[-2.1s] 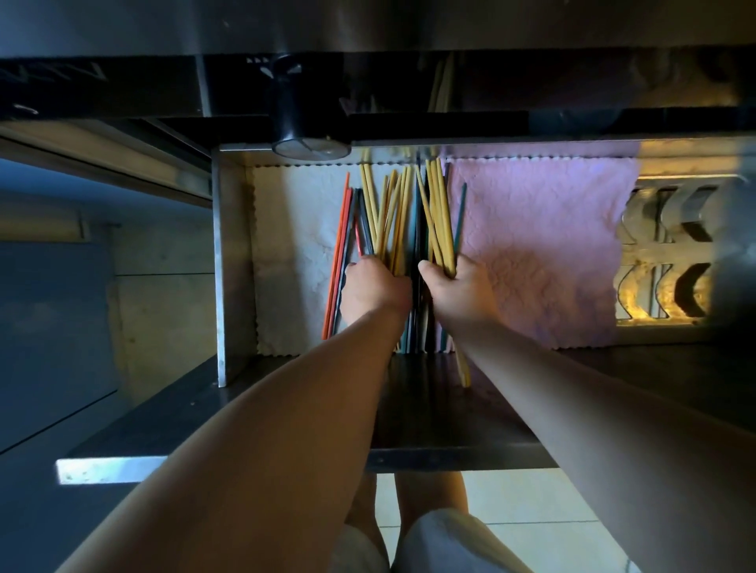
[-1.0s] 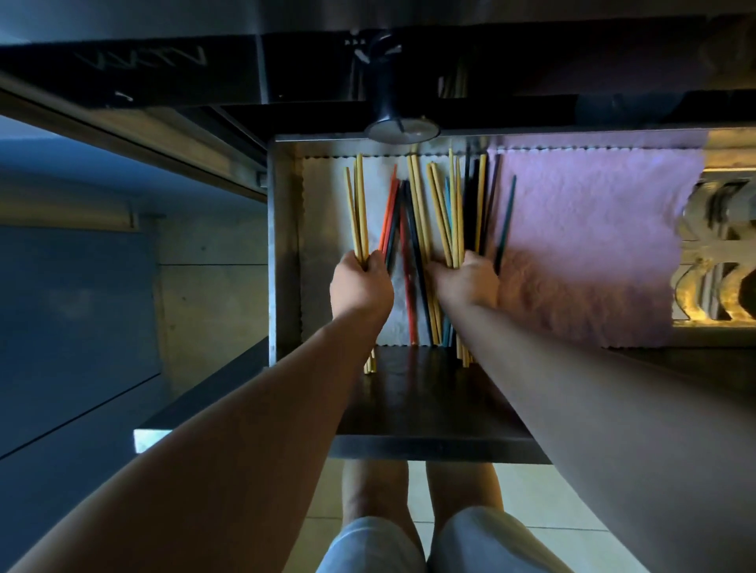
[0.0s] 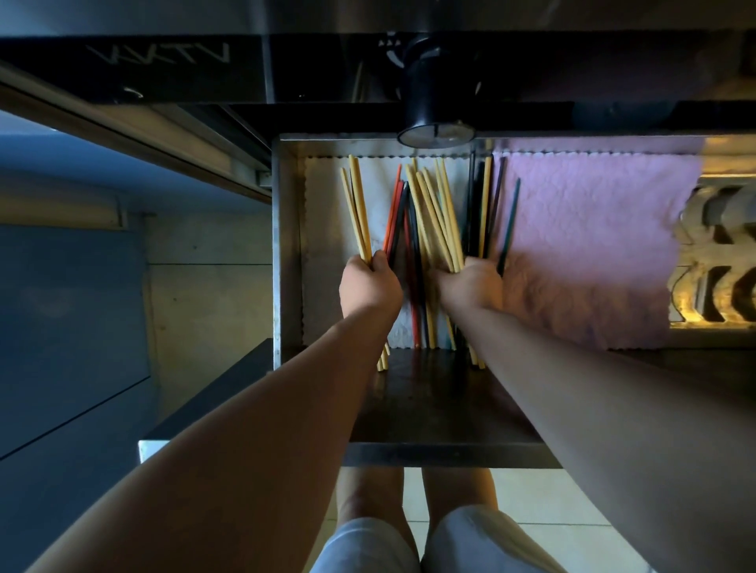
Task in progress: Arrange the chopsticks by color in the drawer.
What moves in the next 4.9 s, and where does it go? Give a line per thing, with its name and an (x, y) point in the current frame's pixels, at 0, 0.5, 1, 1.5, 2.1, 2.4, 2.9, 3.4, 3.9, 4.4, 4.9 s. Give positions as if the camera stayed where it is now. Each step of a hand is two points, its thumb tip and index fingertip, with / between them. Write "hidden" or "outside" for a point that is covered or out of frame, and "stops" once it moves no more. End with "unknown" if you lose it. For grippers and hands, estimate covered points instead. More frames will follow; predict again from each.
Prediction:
bunch of yellow wooden chopsticks: (369, 262) (366, 263) (372, 262) (452, 261) (441, 265) (472, 253) (470, 252) (397, 252) (435, 252) (468, 254) (458, 257)
bunch of yellow wooden chopsticks: (456, 260) (446, 260) (452, 257) (545, 250) (509, 250) (537, 254) (544, 256) (560, 253) (563, 255) (566, 255) (557, 255)
single red chopstick: hidden hidden hidden hidden hidden hidden hidden hidden (483, 253) (541, 303) (541, 303)
bunch of red chopsticks: (387, 248) (387, 248) (387, 248) (387, 248) (387, 248) (387, 248) (387, 248) (393, 247) (467, 264) (501, 263) (516, 264)
left hand: (373, 251)/(378, 265) (371, 250)/(376, 263) (378, 248)/(384, 263) (481, 262)/(471, 257) (458, 266)/(462, 271) (480, 255)/(475, 257) (475, 251)/(470, 260) (404, 242)/(386, 261) (445, 239)/(444, 266) (482, 238)/(482, 265) (469, 238)/(478, 260)
right hand: (430, 265)/(445, 278) (424, 272)/(435, 276) (438, 260)/(447, 272) (506, 252)/(518, 265) (480, 256)/(493, 265) (513, 257)/(522, 261) (512, 257)/(515, 264) (527, 243)/(539, 275) (528, 243)/(541, 274) (534, 241)/(537, 272) (521, 243)/(521, 271)

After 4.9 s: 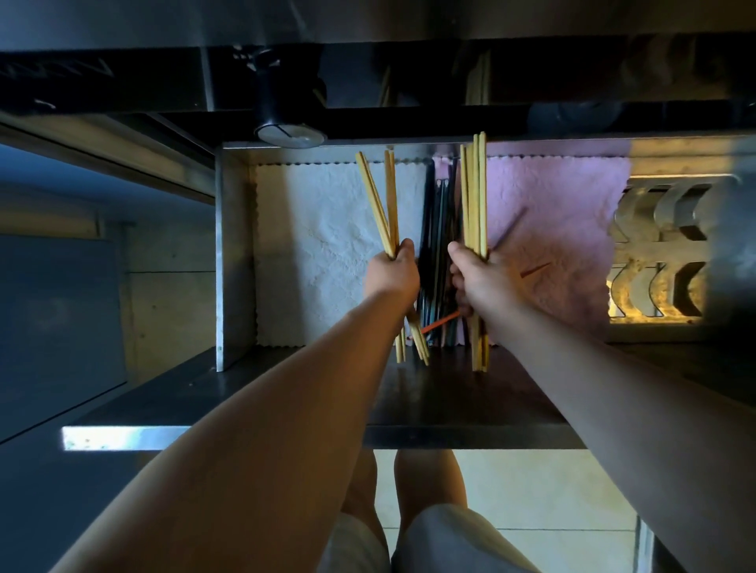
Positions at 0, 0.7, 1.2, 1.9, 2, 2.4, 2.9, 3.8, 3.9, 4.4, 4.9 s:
bunch of yellow wooden chopsticks: (395, 256) (284, 266) (280, 267) (277, 261) stops
bunch of yellow wooden chopsticks: (477, 252) (348, 267) (338, 258) (318, 256) (318, 256) (318, 256) (318, 256) (307, 255) (303, 255) (298, 255) (297, 256)
left hand: (405, 238)/(413, 259) (290, 262)/(297, 262) (286, 271)/(283, 255) (280, 288)/(258, 252) (287, 289)/(254, 238) (284, 297)/(268, 233) (291, 301)/(274, 236) (289, 297)/(279, 246) (290, 297)/(279, 246) (293, 309)/(285, 252) (288, 306)/(282, 251)
right hand: (451, 242)/(451, 268) (330, 260)/(344, 264) (319, 253)/(347, 255) (370, 246)/(370, 259) (386, 250)/(392, 255) (339, 255)/(338, 249) (326, 255)/(337, 254) (323, 253)/(330, 251) (316, 252)/(331, 250) (339, 257)/(350, 272) (331, 251)/(339, 254)

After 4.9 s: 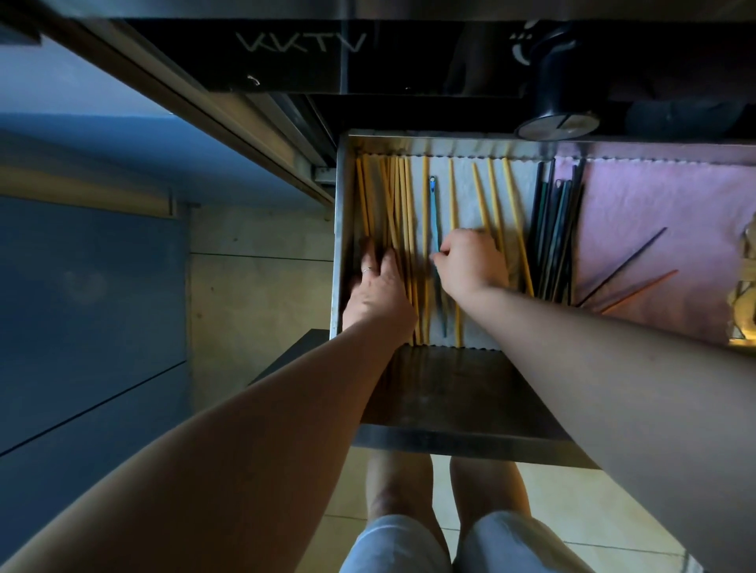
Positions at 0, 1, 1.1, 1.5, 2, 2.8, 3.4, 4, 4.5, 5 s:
bunch of yellow wooden chopsticks: (408, 250) (414, 249) (413, 249) (413, 250) (432, 251) (435, 251) (423, 249) (422, 249) (415, 250) (407, 250)
teal chopstick: (438, 255) (538, 253) (531, 254) (511, 259) stops
left hand: (390, 301)/(385, 245) (419, 296)/(417, 231) (420, 298)/(421, 233) (420, 301)/(420, 237) (419, 297)/(410, 238) (405, 306)/(403, 238) (396, 318)/(383, 254) (402, 314)/(396, 247) stops
right hand: (436, 247)/(441, 251) (532, 251)/(534, 250) (515, 251)/(522, 251) (511, 245)/(513, 250) (458, 255)/(465, 250) (448, 261)/(464, 250) (445, 267)/(444, 272) (440, 266)/(437, 275) (439, 272)/(429, 273) (428, 274)/(423, 272)

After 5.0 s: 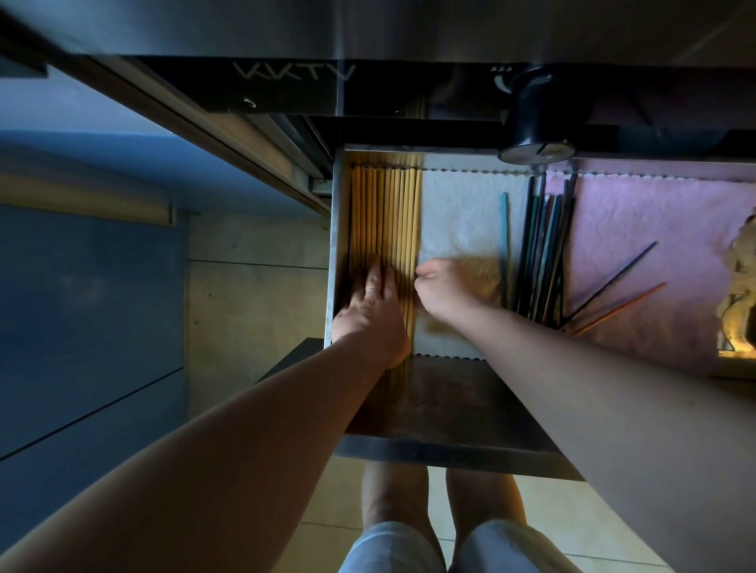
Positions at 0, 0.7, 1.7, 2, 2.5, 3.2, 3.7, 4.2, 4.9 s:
teal chopstick: (504, 269) (504, 269) (504, 269) (493, 267) (502, 271) (502, 271) (502, 271) (483, 268) (494, 269)
black chopsticks: hidden hidden (561, 271) (556, 267) (570, 269) (599, 264) (598, 264) (582, 273) (598, 269)
left hand: (391, 322)/(387, 260) (403, 324)/(400, 263) (539, 300)/(521, 290) (499, 287)/(500, 289) (491, 295)/(485, 283) (484, 293)/(482, 282) (500, 283)/(499, 287) (468, 268)/(470, 279) (504, 279)/(498, 280)
right hand: (422, 285)/(417, 283) (467, 267)/(459, 257) (574, 295)/(558, 279) (554, 281)/(556, 266) (563, 263)/(569, 278) (595, 255)/(578, 264) (595, 250)/(574, 259) (584, 259)/(566, 270) (588, 258)/(571, 267)

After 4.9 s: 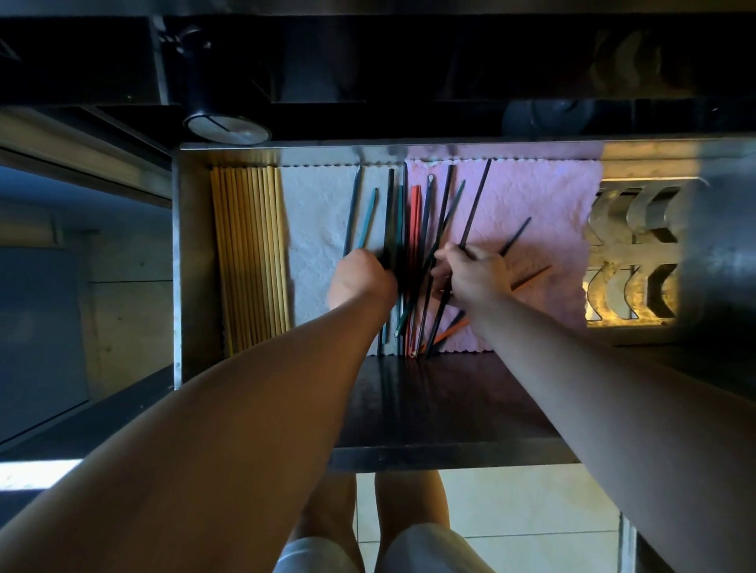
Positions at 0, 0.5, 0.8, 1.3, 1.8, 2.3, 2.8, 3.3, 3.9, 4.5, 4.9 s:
teal chopstick: (359, 262) (359, 262) (359, 262) (359, 262) (357, 262) (386, 268) stops
black chopsticks: (387, 260) (388, 258) (388, 256) (365, 253) (343, 262) (344, 260) (301, 270) (293, 263) stops
black chopsticks: (459, 253) (490, 256) (484, 264) (451, 261) (453, 252) (418, 259) (354, 265) (329, 263) (314, 261) (304, 262) (303, 260)
left hand: (378, 271)/(375, 272) (399, 259)/(395, 259) (400, 265)/(396, 268) (369, 247)/(367, 258) (340, 255)/(342, 261) (345, 257)/(356, 264) (302, 277)/(301, 264) (284, 288)/(277, 264) (273, 314)/(289, 245) (284, 322)/(304, 255) (342, 303)/(352, 267)
right hand: (449, 242)/(434, 253) (482, 228)/(462, 247) (472, 242)/(457, 256) (428, 253)/(436, 256) (445, 235)/(439, 256) (403, 236)/(395, 258) (336, 257)/(333, 267) (325, 272)/(330, 260) (329, 277)/(329, 261) (328, 290)/(325, 270) (397, 281)/(386, 276)

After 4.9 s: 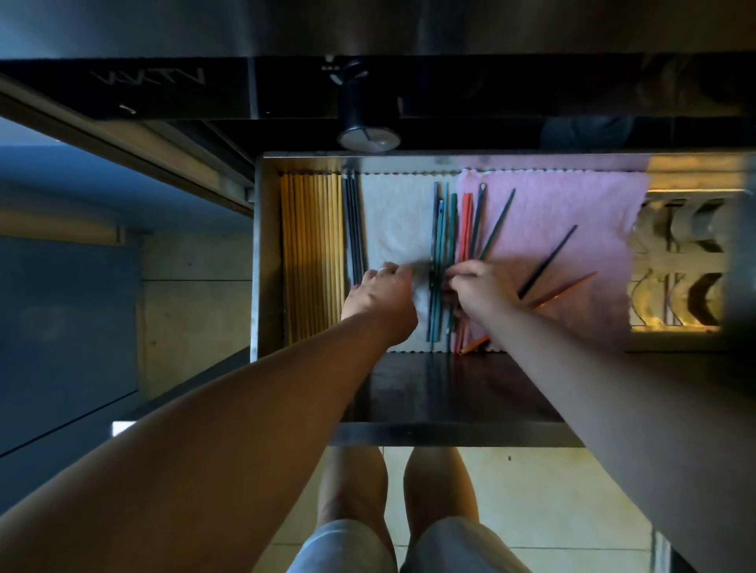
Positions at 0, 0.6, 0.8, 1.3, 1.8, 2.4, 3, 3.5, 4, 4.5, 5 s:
teal chopstick: (436, 269) (436, 269) (436, 269) (436, 269) (436, 269) (436, 269) (436, 269) (435, 267) (441, 264) (437, 263) (376, 270)
bunch of dark green chopsticks: (446, 268) (446, 268) (446, 268) (446, 268) (446, 268) (442, 266) (431, 261) (428, 260) (438, 262) (433, 258) (380, 270)
bunch of dark green chopsticks: (528, 286) (528, 286) (528, 286) (528, 286) (535, 272) (488, 259) (503, 250) (512, 255) (524, 265) (529, 265) (450, 263)
left hand: (398, 300)/(406, 267) (444, 287)/(424, 274) (433, 288)/(421, 275) (423, 295)/(421, 291) (428, 288)/(425, 288) (427, 275)/(430, 277) (431, 271)/(429, 274) (425, 263)/(424, 263) (453, 267)/(442, 274) (438, 257)/(441, 265) (381, 261)/(385, 262)
right hand: (450, 281)/(439, 276) (556, 291)/(556, 309) (545, 290)/(548, 307) (558, 272)/(571, 277) (541, 253)/(555, 254) (460, 242)/(469, 253) (502, 235)/(495, 242) (501, 227)/(491, 245) (502, 243)/(497, 251) (515, 241)/(502, 256) (434, 247)/(423, 262)

